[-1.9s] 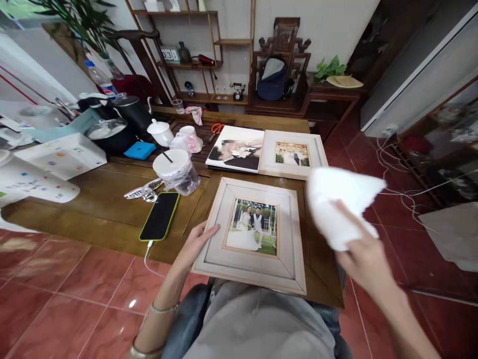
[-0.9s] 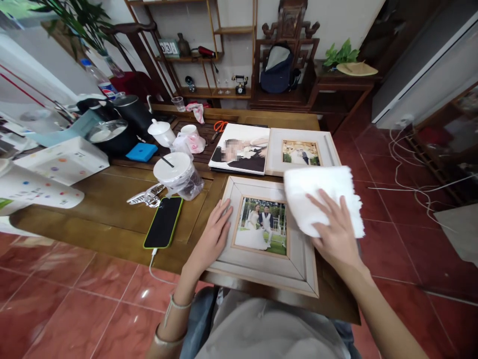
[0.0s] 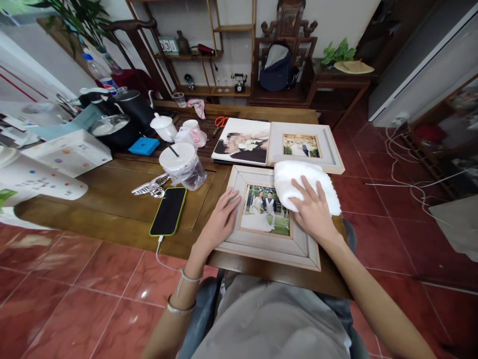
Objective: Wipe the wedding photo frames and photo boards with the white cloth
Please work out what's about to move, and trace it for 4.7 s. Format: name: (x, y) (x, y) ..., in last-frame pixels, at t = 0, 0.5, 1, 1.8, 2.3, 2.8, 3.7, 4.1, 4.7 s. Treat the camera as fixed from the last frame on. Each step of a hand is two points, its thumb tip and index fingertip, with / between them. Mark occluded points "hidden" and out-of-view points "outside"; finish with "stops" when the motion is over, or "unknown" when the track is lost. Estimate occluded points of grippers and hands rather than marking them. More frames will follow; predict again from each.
white cloth: (305, 187) (302, 213) (325, 225) (300, 230) (338, 188) (308, 201) (293, 178) (296, 225) (337, 156)
framed garden wedding photo: (267, 211) (267, 211) (268, 210) (271, 207) stops
left hand: (237, 210)/(245, 197) (235, 208)/(243, 191) (233, 207)/(244, 192) (237, 204)/(246, 189) (236, 204)/(246, 189) (237, 204)/(245, 189) (241, 204)/(249, 188) stops
right hand: (298, 211)/(286, 201) (291, 236)/(276, 231) (334, 248)/(321, 248) (297, 258)/(277, 250) (340, 207)/(333, 210) (309, 230)/(291, 225) (290, 194)/(272, 190) (291, 254)/(271, 248) (328, 194)/(320, 203)

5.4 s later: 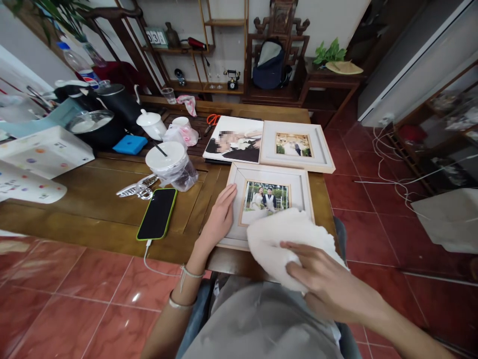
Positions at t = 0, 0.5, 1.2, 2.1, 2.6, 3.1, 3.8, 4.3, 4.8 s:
white cloth: (291, 247) (264, 156) (313, 179) (316, 224) (325, 167) (292, 217) (269, 221) (312, 233) (291, 166)
right hand: (305, 280)/(286, 274) (265, 177)/(254, 180) (326, 195)/(306, 192) (321, 249)/(298, 246) (335, 201)/(323, 205) (295, 235)/(272, 231) (268, 246)/(256, 248) (322, 269)/(295, 265) (287, 192)/(272, 182)

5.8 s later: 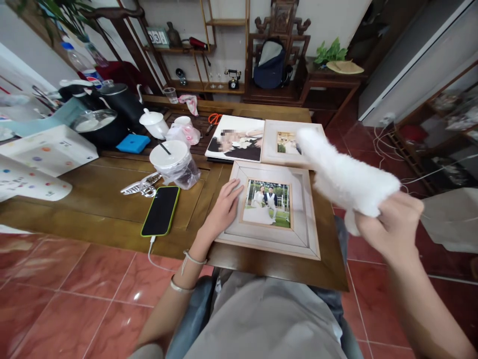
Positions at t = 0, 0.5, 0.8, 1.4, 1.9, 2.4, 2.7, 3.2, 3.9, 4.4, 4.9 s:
white cloth: (347, 179) (304, 190) (304, 241) (297, 175) (300, 231) (300, 171) (293, 182) (297, 222) (300, 223) (316, 175) (292, 224)
right hand: (348, 206)/(349, 223) (297, 214)/(283, 207) (309, 270)/(282, 260) (299, 191)/(282, 187) (312, 256)/(289, 257) (301, 191)/(283, 184) (288, 207)/(272, 200) (310, 237)/(295, 233) (302, 247)/(277, 239) (321, 212)/(311, 216) (278, 246)/(275, 250)

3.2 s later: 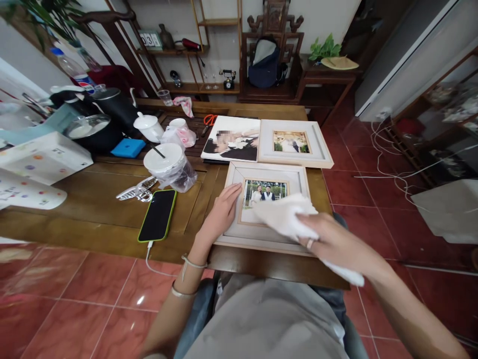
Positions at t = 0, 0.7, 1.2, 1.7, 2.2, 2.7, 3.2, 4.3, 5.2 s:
white cloth: (295, 221) (299, 223) (313, 174) (291, 223) (333, 189) (277, 196) (297, 235) (312, 179) (267, 215)
right hand: (309, 236)/(293, 233) (301, 247)/(276, 239) (319, 211)/(309, 215) (277, 246)/(275, 250) (351, 200)/(351, 214) (264, 216)/(256, 216) (332, 235)/(327, 249) (321, 197)/(302, 196) (249, 240)/(247, 241)

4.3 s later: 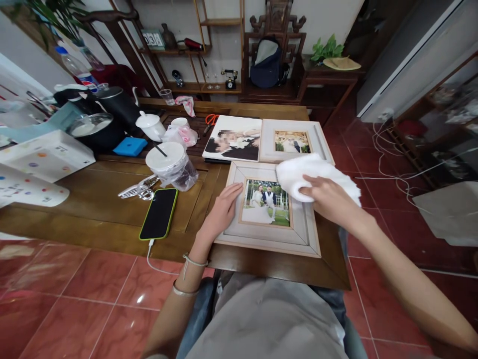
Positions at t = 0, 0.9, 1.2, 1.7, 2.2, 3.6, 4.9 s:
white cloth: (314, 178) (268, 214) (279, 251) (309, 169) (303, 192) (294, 206) (297, 225)
right hand: (323, 197)/(303, 196) (250, 240)/(248, 240) (307, 255)/(289, 267) (318, 193)/(302, 196) (303, 214)/(285, 208) (294, 233)/(276, 227) (289, 254)/(272, 252)

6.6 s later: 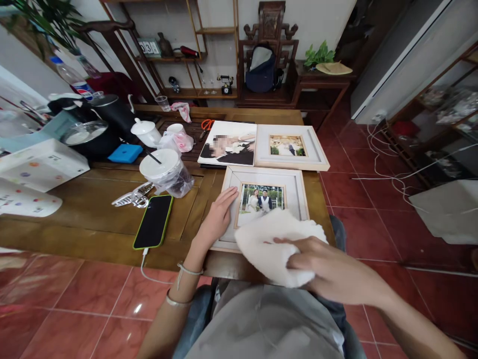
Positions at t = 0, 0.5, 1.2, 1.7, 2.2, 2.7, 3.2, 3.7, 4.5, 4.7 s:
white cloth: (278, 246) (249, 176) (299, 184) (297, 174) (304, 217) (330, 189) (293, 181) (295, 238) (273, 183) (276, 204)
right hand: (311, 263)/(292, 274) (261, 193)/(242, 188) (323, 198)/(314, 204) (305, 194)/(286, 187) (308, 246)/(286, 238) (336, 201)/(345, 211) (287, 200)/(274, 194) (305, 269)/(279, 266) (274, 205)/(260, 202) (276, 230)/(261, 227)

